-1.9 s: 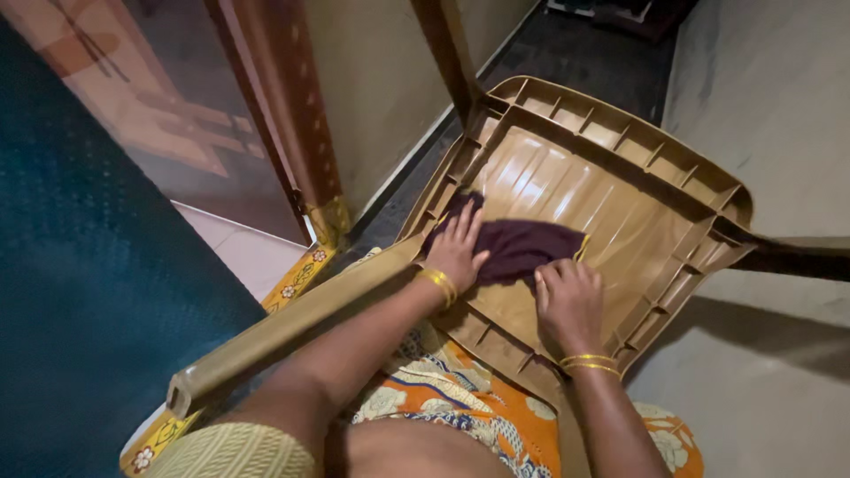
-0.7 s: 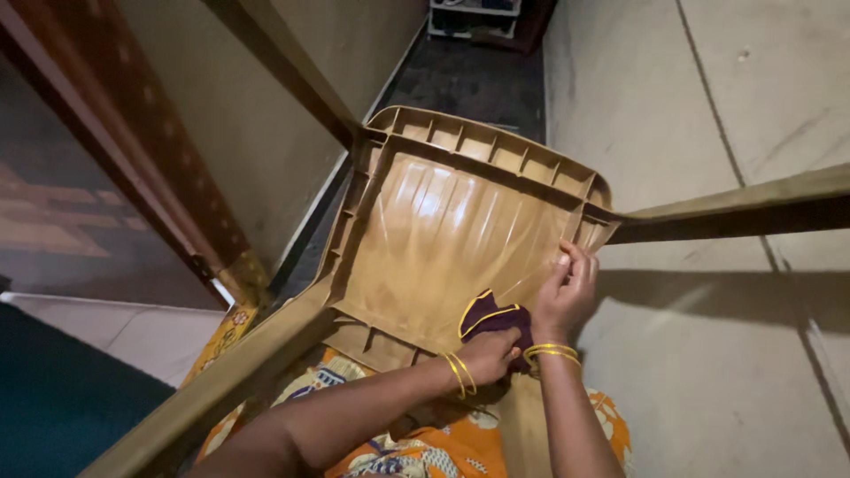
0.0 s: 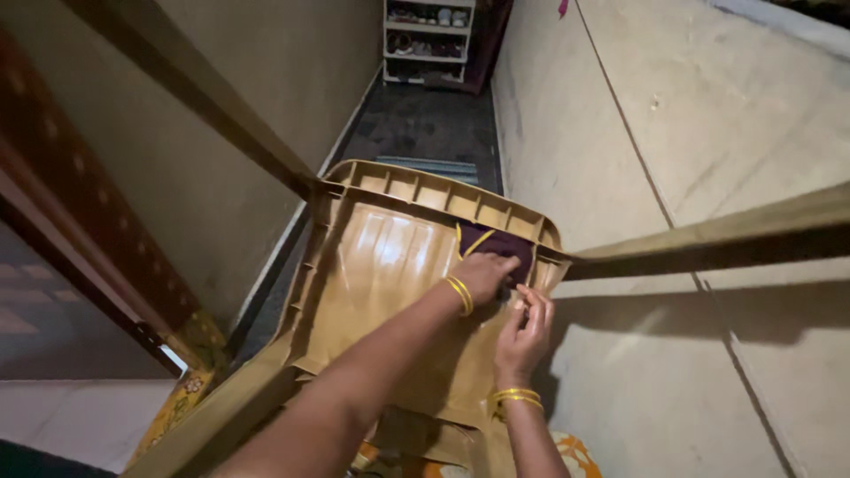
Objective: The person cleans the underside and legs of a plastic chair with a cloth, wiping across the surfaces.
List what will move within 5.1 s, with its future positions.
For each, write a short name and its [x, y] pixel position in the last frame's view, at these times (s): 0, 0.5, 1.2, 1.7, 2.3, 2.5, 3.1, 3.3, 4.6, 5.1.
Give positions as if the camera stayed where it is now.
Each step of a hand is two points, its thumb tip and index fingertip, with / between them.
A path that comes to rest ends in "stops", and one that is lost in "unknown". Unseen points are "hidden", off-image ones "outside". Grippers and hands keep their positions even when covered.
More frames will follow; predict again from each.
dark purple cloth with yellow trim: [497, 251] [468, 243] [360, 239] [350, 348] [445, 278] [435, 285] [428, 284] [429, 281] [503, 251] [490, 334]
left hand: [501, 295]/[511, 262] [484, 272]/[479, 257] [380, 255]/[369, 250] [375, 360]/[360, 346] [401, 230]/[397, 224] [349, 252]/[330, 232] [342, 285]/[318, 247] [335, 286]/[304, 260] [324, 304]/[307, 269] [323, 304]/[313, 286]
right hand: [520, 300]/[521, 288] [467, 314]/[474, 290] [449, 327]/[457, 300] [453, 336]/[462, 309] [461, 335]/[472, 311] [453, 329]/[466, 306] [438, 310]/[445, 302] [428, 289]/[443, 274] [500, 270]/[509, 248] [467, 345]/[474, 348]

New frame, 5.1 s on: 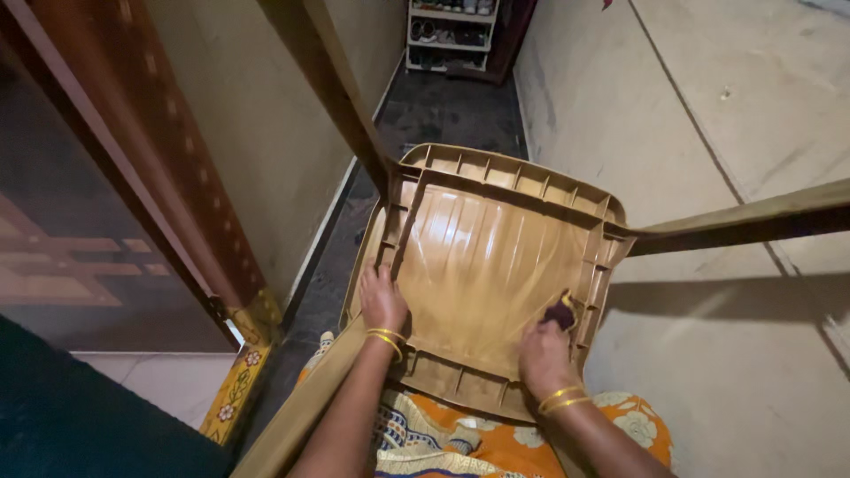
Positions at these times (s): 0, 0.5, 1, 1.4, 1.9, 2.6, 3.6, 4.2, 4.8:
dark purple cloth with yellow trim: [558, 319] [489, 328] [492, 265] [501, 269] [496, 266] [509, 266] [495, 265] [488, 260] [490, 251]
left hand: [395, 284]/[387, 266] [401, 281]/[387, 265] [396, 290]/[379, 273] [407, 283]/[386, 260] [444, 284]/[443, 273] [430, 243]/[433, 237] [471, 270]/[463, 247] [493, 258]/[483, 227] [486, 234]/[484, 202]
right hand: [534, 328]/[539, 331] [509, 313]/[503, 305] [537, 252]/[546, 246] [537, 282]/[549, 262] [536, 264]/[547, 254] [588, 230]/[596, 222] [513, 283]/[539, 257] [512, 288]/[535, 261] [508, 286]/[529, 257]

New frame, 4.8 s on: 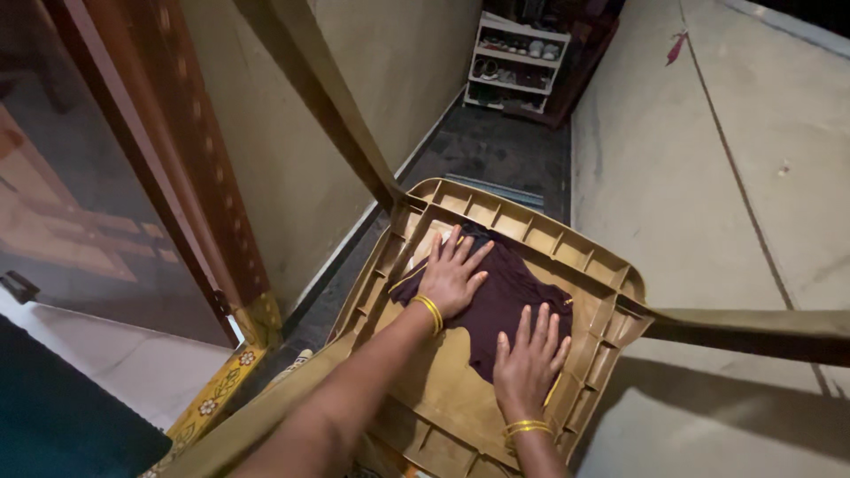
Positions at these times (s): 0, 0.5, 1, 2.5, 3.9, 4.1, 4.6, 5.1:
dark purple cloth with yellow trim: [491, 292] [482, 312] [477, 326] [499, 293] [479, 336] [483, 330] [623, 289] [601, 287]
left hand: [486, 275]/[489, 241] [459, 302]/[455, 267] [454, 358]/[449, 320] [482, 273]/[488, 245] [486, 376]/[473, 333] [496, 363]/[485, 322] [622, 300]/[613, 245] [594, 302]/[585, 259]
right hand: [501, 334]/[529, 307] [497, 341]/[520, 311] [493, 345]/[513, 314] [484, 343]/[502, 310] [505, 336]/[528, 315] [513, 335]/[525, 328] [671, 320]/[684, 313] [620, 314]/[651, 274]

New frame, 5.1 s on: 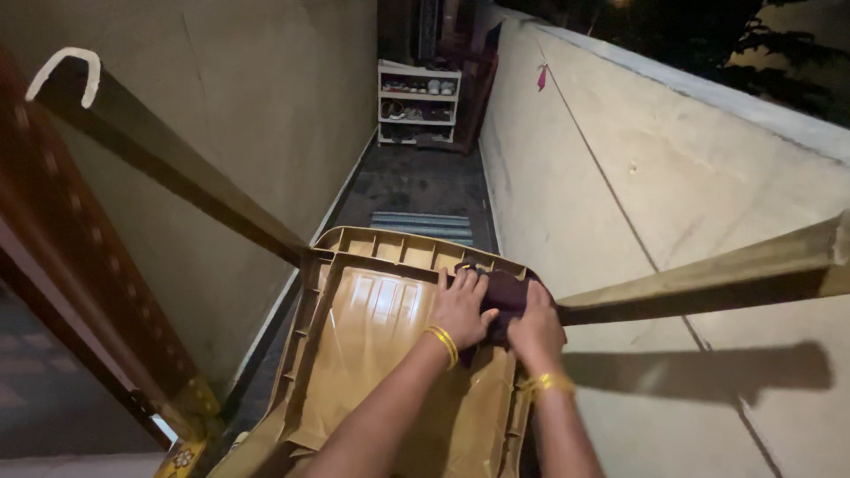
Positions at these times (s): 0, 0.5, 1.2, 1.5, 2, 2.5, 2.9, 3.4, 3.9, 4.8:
dark purple cloth with yellow trim: [502, 297] [498, 304] [496, 327] [492, 329] [501, 335] [494, 347] [474, 406] [416, 373] [412, 401] [308, 242]
tan plastic chair: [405, 365] [408, 363] [404, 351] [397, 355] [401, 352] [400, 350] [399, 365] [399, 365] [399, 363] [342, 379]
left hand: [495, 312]/[481, 275] [492, 318]/[485, 277] [472, 395]/[475, 349] [469, 413]/[468, 362] [468, 420]/[472, 364] [463, 420]/[464, 375] [441, 406]/[438, 403] [235, 242]/[228, 233] [193, 172]/[234, 158] [148, 217]/[192, 189]
right hand: [518, 318]/[536, 277] [531, 300]/[534, 297] [529, 341]/[532, 315] [529, 346]/[528, 300] [533, 336]/[531, 330] [524, 351]/[528, 352] [507, 379]/[507, 378] [437, 347]/[458, 318] [431, 375]/[436, 353] [306, 227]/[299, 231]

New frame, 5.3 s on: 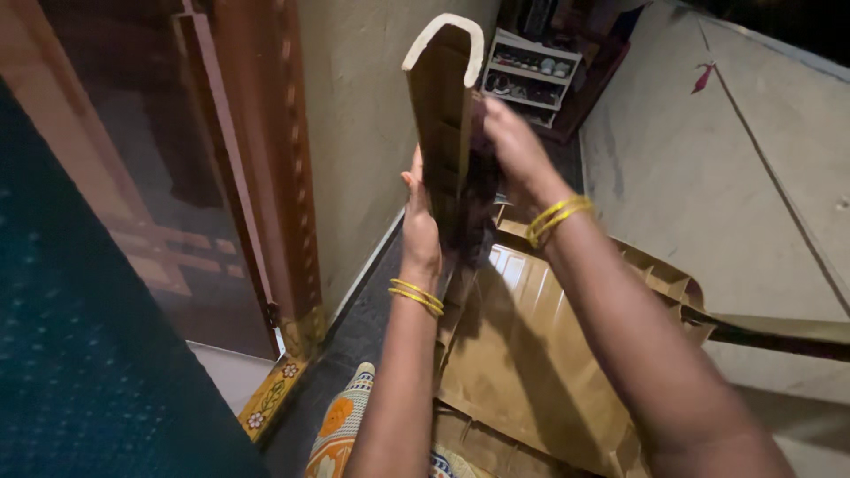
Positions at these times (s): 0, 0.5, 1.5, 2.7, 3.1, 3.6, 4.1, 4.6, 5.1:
dark purple cloth with yellow trim: [478, 173] [465, 82] [436, 157] [403, 248] [444, 250] [437, 224] [414, 154] [392, 92] [393, 55]
tan plastic chair: [551, 358] [562, 362] [567, 384] [569, 360] [555, 345] [564, 361] [569, 367] [564, 366] [564, 355]
left hand: [401, 172]/[429, 137] [404, 165]/[400, 141] [466, 196]/[443, 145] [413, 264]/[406, 255] [449, 224]/[450, 219] [453, 184]/[457, 175] [437, 140]/[448, 125] [395, 84]/[413, 74] [360, 2]/[387, 9]
right hand: [472, 110]/[453, 94] [439, 14]/[436, 1] [493, 104]/[505, 51] [471, 56]/[446, 54] [475, 117]/[447, 110] [469, 118]/[454, 111] [476, 118]/[459, 110] [457, 118]/[440, 108] [452, 111]/[432, 104]

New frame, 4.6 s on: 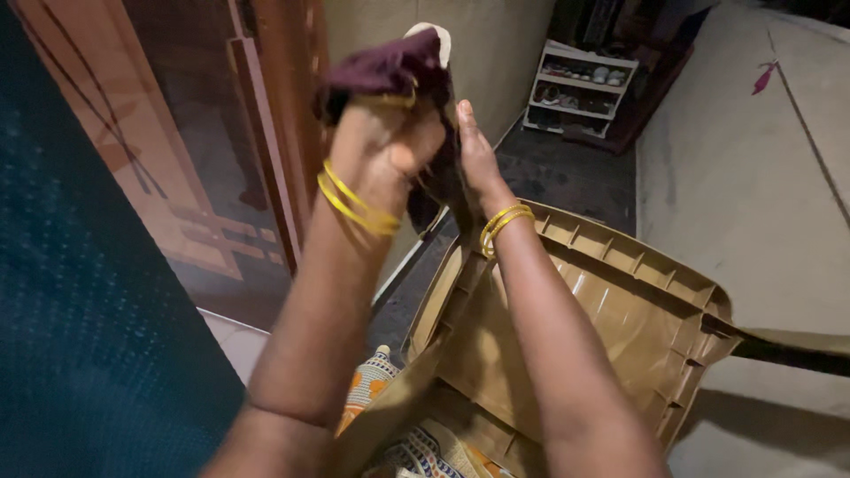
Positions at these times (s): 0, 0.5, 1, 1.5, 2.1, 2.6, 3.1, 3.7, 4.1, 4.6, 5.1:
dark purple cloth with yellow trim: [392, 80] [388, 46] [343, 37] [379, 49] [329, 52] [351, 133] [477, 221] [660, 370] [676, 280] [564, 229] [612, 268]
tan plastic chair: [564, 349] [564, 337] [567, 334] [573, 342] [567, 344] [567, 348] [576, 354] [575, 348] [566, 328] [561, 329] [566, 343]
left hand: [393, 72]/[411, 63] [358, 2]/[383, 7] [359, 66]/[364, 57] [391, 60]/[392, 33] [339, 42]/[328, 9] [325, 121]/[345, 103] [454, 198]/[477, 183] [529, 293]/[529, 269] [506, 293]/[499, 253] [484, 301]/[489, 277] [489, 302]/[497, 281]
right hand: [468, 109]/[457, 101] [462, 102]/[449, 97] [456, 102]/[434, 102] [459, 109]/[426, 106] [460, 108]/[441, 103] [460, 109]/[444, 104] [553, 235]/[500, 224] [750, 334]/[713, 323] [731, 271]/[722, 262] [523, 229]/[533, 215] [614, 286]/[618, 270]

